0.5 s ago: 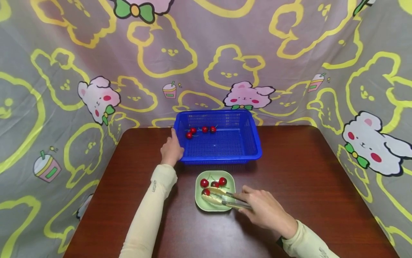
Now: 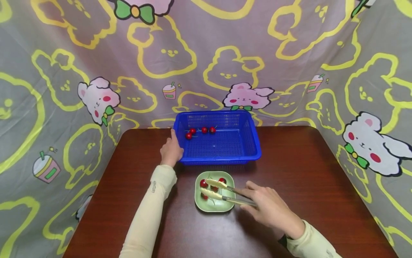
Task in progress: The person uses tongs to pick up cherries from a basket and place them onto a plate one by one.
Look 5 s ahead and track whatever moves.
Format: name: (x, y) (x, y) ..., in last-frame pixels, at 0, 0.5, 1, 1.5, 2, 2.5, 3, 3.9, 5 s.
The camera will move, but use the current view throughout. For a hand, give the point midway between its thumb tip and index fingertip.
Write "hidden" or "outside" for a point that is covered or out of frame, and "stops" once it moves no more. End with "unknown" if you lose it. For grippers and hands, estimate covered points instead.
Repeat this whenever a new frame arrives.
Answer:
metal tongs with cream tips: (230, 194) (236, 160) (231, 143) (224, 139) (221, 138) (221, 137) (224, 137) (239, 177) (237, 203)
red cherry: (212, 130) (212, 130) (212, 130) (212, 130) (212, 130) (212, 130) (213, 129) (214, 161) (214, 193)
right hand: (237, 200) (244, 167) (236, 147) (229, 145) (226, 144) (227, 144) (228, 143) (248, 184) (246, 208)

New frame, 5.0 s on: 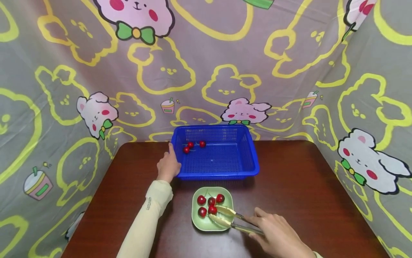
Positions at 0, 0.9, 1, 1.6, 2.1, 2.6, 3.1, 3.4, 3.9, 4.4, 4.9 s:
metal tongs with cream tips: (236, 221) (237, 222) (237, 219) (233, 165) (221, 153) (213, 151) (211, 151) stops
right hand: (245, 227) (246, 227) (247, 224) (241, 171) (226, 158) (218, 156) stops

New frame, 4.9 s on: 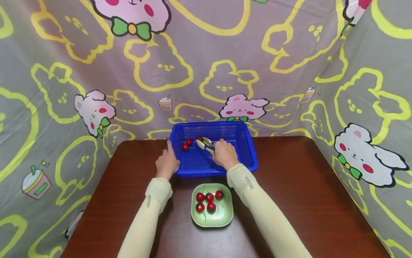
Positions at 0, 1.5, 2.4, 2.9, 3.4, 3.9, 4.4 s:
metal tongs with cream tips: (208, 146) (214, 144) (217, 146) (219, 149) (223, 155) (227, 163) (230, 169)
red cherry: (200, 140) (201, 134) (204, 135) (203, 137) (205, 141) (206, 147) (209, 153)
right hand: (214, 153) (219, 148) (223, 152) (226, 156) (229, 162) (232, 169) (237, 177)

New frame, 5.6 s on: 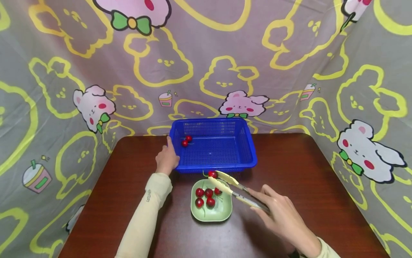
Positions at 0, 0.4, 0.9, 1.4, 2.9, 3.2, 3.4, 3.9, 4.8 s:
metal tongs with cream tips: (238, 191) (241, 197) (240, 204) (240, 207) (235, 183) (232, 170) (226, 161) (211, 151) (207, 146)
red cherry: (212, 175) (215, 183) (217, 192) (218, 198) (218, 205) stops
right hand: (249, 199) (250, 204) (251, 210) (249, 214) (246, 190) (241, 175) (234, 166) (218, 154) (211, 148)

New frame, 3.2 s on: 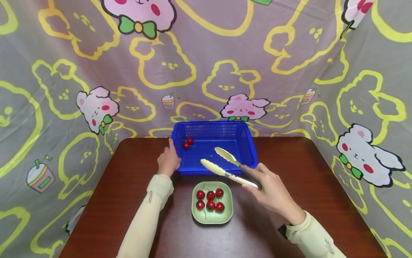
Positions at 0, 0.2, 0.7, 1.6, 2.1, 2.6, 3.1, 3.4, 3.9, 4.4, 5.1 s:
metal tongs with cream tips: (234, 171) (228, 163) (213, 152) (208, 148) (203, 148) (201, 148) (202, 147) (204, 147) (207, 147) (211, 148) (218, 152)
red cherry: (186, 145) (186, 145) (186, 145) (186, 145) (186, 145) (187, 145) (187, 144) (187, 143) (190, 142) (192, 142) (196, 144)
right hand: (242, 176) (236, 167) (219, 156) (213, 150) (207, 150) (206, 150) (207, 150) (208, 149) (212, 149) (216, 150) (225, 156)

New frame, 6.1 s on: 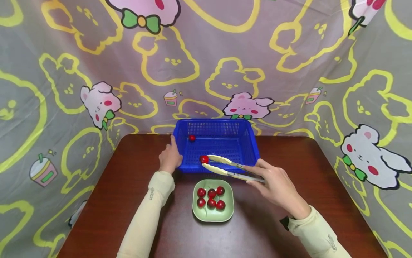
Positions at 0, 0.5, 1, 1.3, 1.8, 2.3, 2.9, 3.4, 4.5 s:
metal tongs with cream tips: (233, 170) (235, 182) (235, 189) (234, 194) (233, 197) (234, 198) (234, 198) (233, 195) (231, 168)
red cherry: (204, 159) (205, 173) (205, 182) (205, 190) (206, 195) stops
right hand: (245, 176) (247, 186) (246, 193) (244, 197) (243, 201) (243, 202) (243, 202) (243, 198) (241, 172)

